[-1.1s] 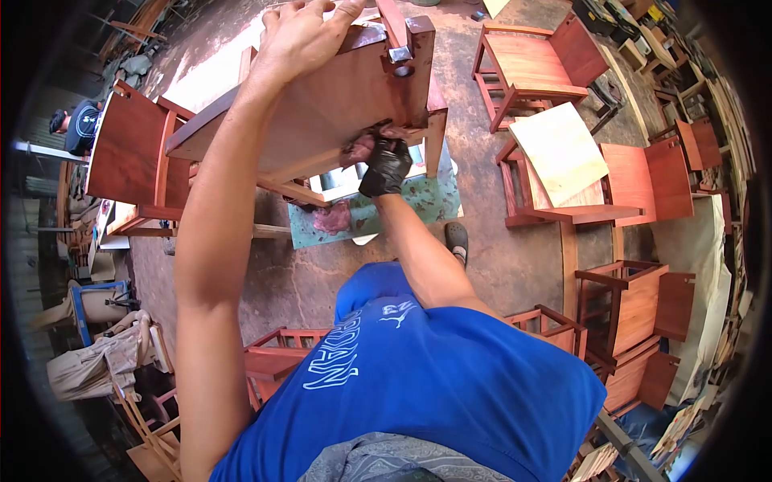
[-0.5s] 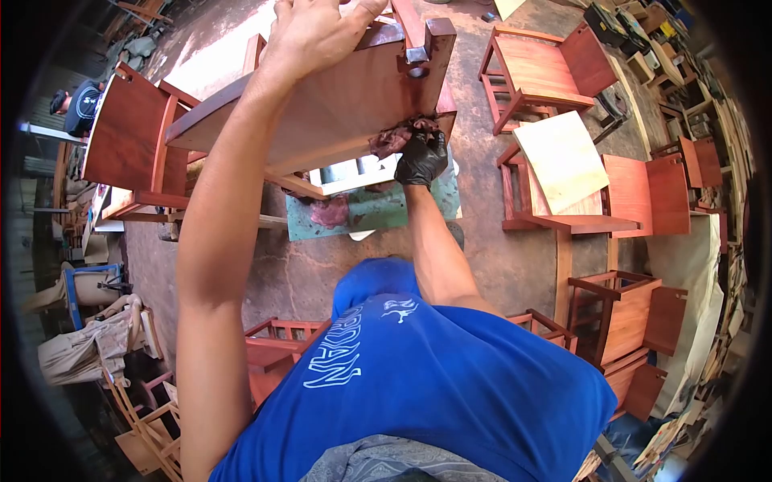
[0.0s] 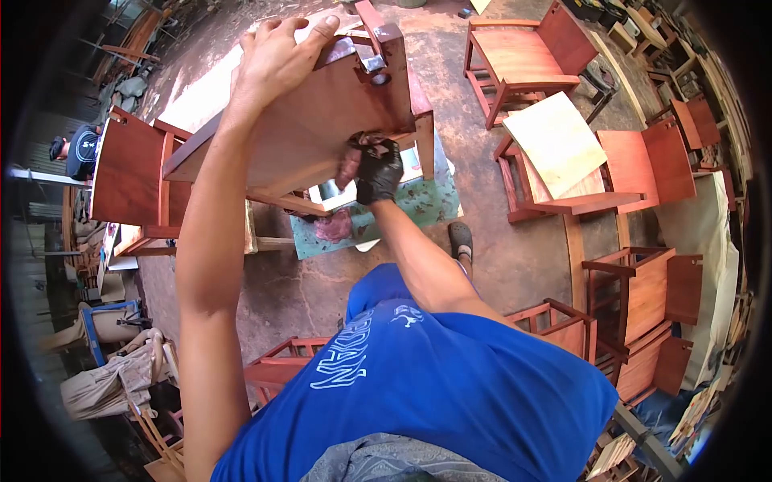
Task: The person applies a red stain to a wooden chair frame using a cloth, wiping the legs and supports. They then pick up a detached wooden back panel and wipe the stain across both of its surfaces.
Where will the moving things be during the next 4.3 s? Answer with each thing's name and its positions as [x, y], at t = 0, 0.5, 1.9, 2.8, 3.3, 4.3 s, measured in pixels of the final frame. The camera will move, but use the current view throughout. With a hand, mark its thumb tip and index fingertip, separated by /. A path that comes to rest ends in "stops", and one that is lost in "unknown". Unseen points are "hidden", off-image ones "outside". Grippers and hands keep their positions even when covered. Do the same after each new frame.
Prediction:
red-stained wiping cloth: [356, 157] [400, 135] [409, 110] [412, 129] [401, 123] [257, 128]
left hand: [330, 26]/[299, 20] [337, 30]/[303, 16] [334, 30]/[298, 20] [328, 26]/[289, 16] [321, 21]/[287, 13] [303, 246]/[284, 239]
right hand: [368, 146]/[375, 140] [399, 140]/[396, 137] [412, 112]/[407, 104] [422, 127]/[415, 126] [405, 118]/[407, 109] [243, 120]/[243, 116]

